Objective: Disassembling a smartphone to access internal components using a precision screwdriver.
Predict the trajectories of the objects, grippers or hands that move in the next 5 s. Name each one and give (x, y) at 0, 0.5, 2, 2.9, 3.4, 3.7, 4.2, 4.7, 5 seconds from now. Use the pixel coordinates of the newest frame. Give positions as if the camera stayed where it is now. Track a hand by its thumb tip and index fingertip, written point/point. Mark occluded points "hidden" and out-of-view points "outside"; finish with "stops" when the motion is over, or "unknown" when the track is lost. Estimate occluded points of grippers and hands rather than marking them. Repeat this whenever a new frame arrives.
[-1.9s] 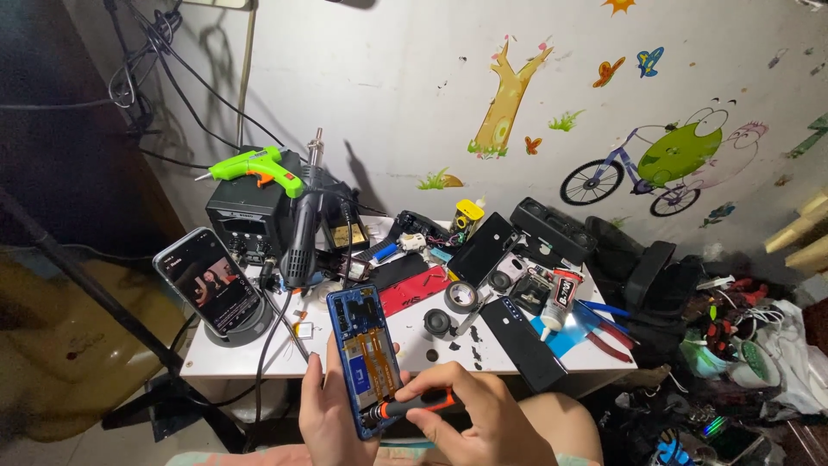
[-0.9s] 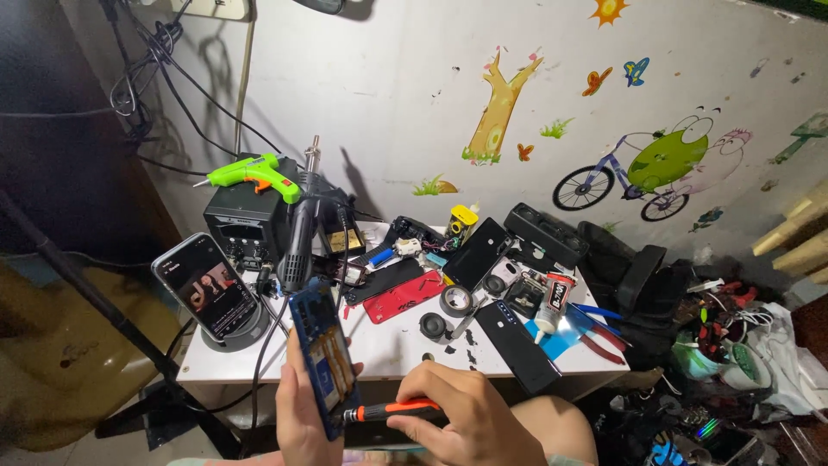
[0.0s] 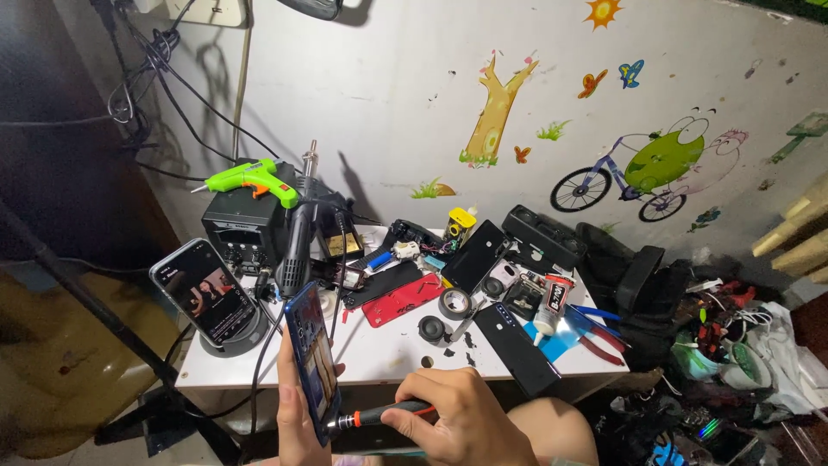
blue smartphone with exposed internals: (313, 364) (311, 364) (267, 383) (252, 353) (275, 349) (303, 335) (346, 302) stops
orange and black precision screwdriver: (387, 414) (389, 416) (393, 393) (416, 307) (417, 302) (423, 299) (438, 302) stops
left hand: (283, 383)/(293, 322) (301, 402)/(295, 327) (271, 420)/(223, 399) (247, 375)/(196, 353) (275, 366)/(271, 325) (335, 348)/(344, 326) (388, 319)/(384, 308) stops
right hand: (386, 413)/(405, 409) (389, 387)/(420, 407) (411, 375)/(406, 377) (412, 311)/(410, 306) (421, 306)/(420, 300) (441, 294)/(433, 294) (460, 289)/(447, 298) stops

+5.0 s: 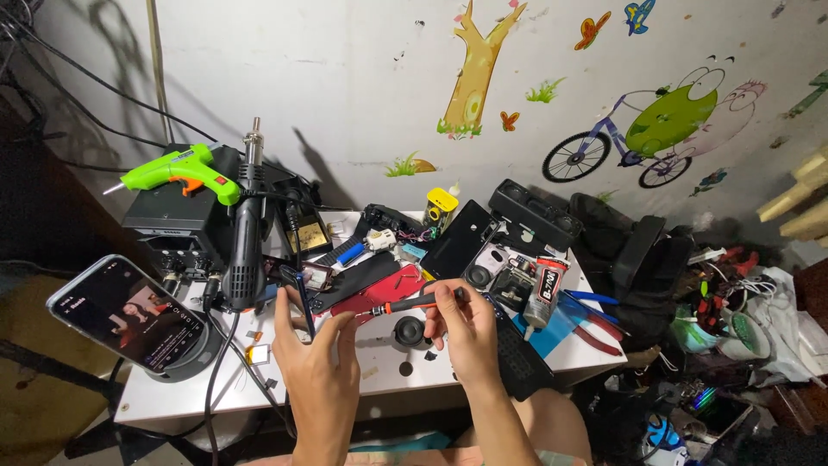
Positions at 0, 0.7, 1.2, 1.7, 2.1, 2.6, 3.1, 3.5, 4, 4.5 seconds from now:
blue smartphone with exposed internals: (304, 308) (321, 293) (307, 301) (318, 334) (340, 346) (394, 363) stops
orange and black precision screwdriver: (415, 303) (445, 292) (452, 296) (431, 316) (486, 336) (511, 364) (499, 374) (496, 377) (491, 376) (479, 375)
left hand: (351, 324)/(351, 316) (328, 323)/(346, 324) (338, 327)/(348, 315) (368, 346)/(369, 338) (391, 364)/(392, 368) (445, 405)/(435, 405) stops
right hand: (440, 288)/(425, 297) (472, 279)/(453, 288) (477, 284)/(459, 295) (460, 293)/(444, 307) (539, 329)/(513, 310) (521, 369)/(571, 311) (505, 383)/(552, 326) (503, 386)/(548, 329) (496, 385)/(540, 328) (486, 383)/(516, 324)

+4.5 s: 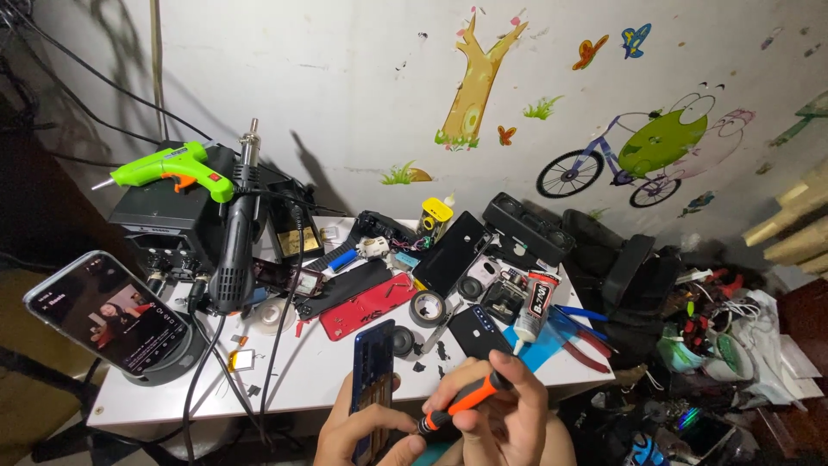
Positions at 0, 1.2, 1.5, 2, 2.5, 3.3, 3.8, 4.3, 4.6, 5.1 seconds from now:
blue smartphone with exposed internals: (373, 388) (316, 384) (344, 372) (337, 317) (328, 360) (316, 343) (319, 348) (317, 353) stops
orange and black precision screwdriver: (462, 403) outside (487, 422) (526, 437) (496, 427) (456, 390) (433, 371) (426, 369) (426, 364) (419, 363)
left hand: (425, 435)/(418, 433) (238, 376)/(323, 316) (278, 354)/(362, 307) (280, 295)/(349, 255) (269, 357)/(352, 320) (262, 348)/(355, 316) (271, 357)/(345, 317) (271, 357)/(342, 317) stops
right hand: (469, 412)/(502, 351) outside/(614, 378) (498, 444)/(585, 362) (546, 443)/(610, 415) (494, 433)/(597, 421) (529, 376)/(439, 376) (419, 377)/(481, 356) (421, 370)/(448, 355) (414, 375)/(471, 349) (412, 377)/(459, 346)

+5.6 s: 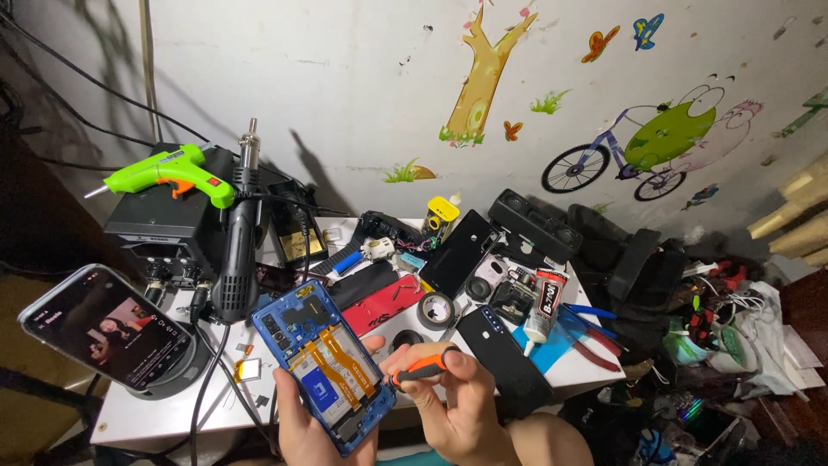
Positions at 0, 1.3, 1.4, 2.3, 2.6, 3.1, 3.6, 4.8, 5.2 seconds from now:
blue smartphone with exposed internals: (323, 366) (335, 374) (341, 379) (334, 381) (335, 380) (333, 380) (345, 383) (345, 387) (355, 387)
orange and black precision screwdriver: (420, 369) (439, 393) (445, 406) (452, 428) (456, 436) (460, 439) (467, 441) (470, 443) (479, 452)
left hand: (277, 369)/(342, 322) (288, 377)/(354, 329) (291, 383)/(356, 332) (284, 383)/(357, 335) (284, 383)/(355, 329) (282, 384)/(357, 332) (295, 384)/(363, 332) (293, 385)/(366, 336) (303, 384)/(375, 337)
right hand: (418, 385)/(447, 353) (456, 407)/(469, 386) (460, 416)/(476, 400) (470, 441)/(489, 428) (471, 448)/(497, 437) (481, 448)/(502, 440) (470, 451)/(505, 441) (486, 451)/(516, 444) (478, 463)/(521, 454)

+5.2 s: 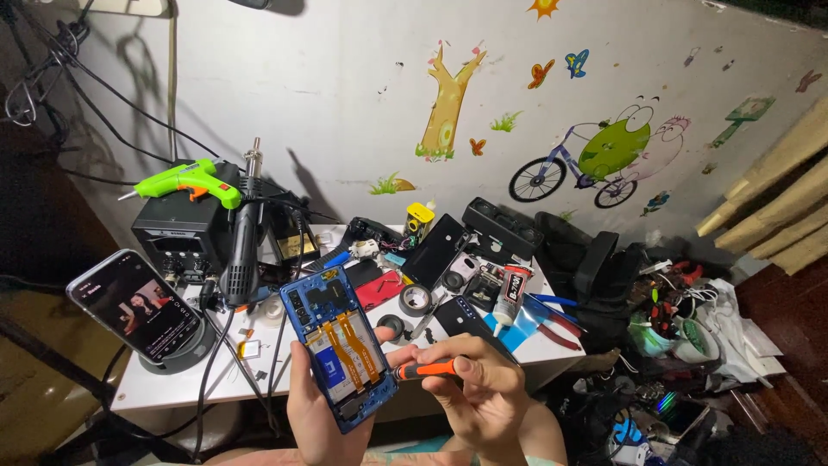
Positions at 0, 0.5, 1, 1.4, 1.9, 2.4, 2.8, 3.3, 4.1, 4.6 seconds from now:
right hand: (433, 382)/(460, 363) (450, 382)/(453, 367) (441, 387)/(453, 376) (449, 387)/(456, 375) (447, 392)/(456, 379) (442, 385)/(456, 381) (448, 391)/(459, 375) (447, 378)/(456, 367) (457, 382)/(466, 372) (451, 385)/(469, 375)

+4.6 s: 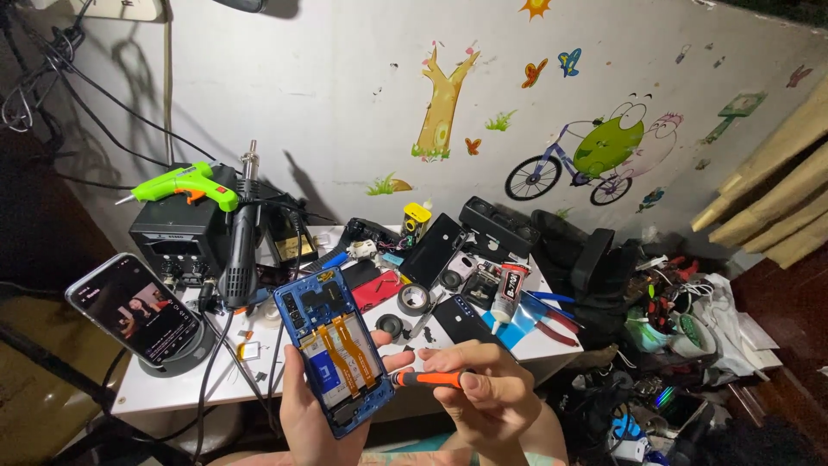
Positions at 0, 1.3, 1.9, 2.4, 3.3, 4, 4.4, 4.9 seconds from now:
left hand: (288, 345)/(351, 312) (296, 345)/(354, 309) (292, 343)/(353, 312) (297, 343)/(365, 317) (298, 343)/(367, 317) (301, 343)/(366, 313) (300, 344)/(367, 314) (300, 341)/(370, 319)
right hand: (447, 389)/(466, 379) (450, 391)/(473, 379) (457, 394)/(464, 385) (452, 399)/(471, 395) (454, 405)/(472, 389) (444, 399)/(458, 376) (450, 394)/(461, 369) (446, 395)/(464, 366)

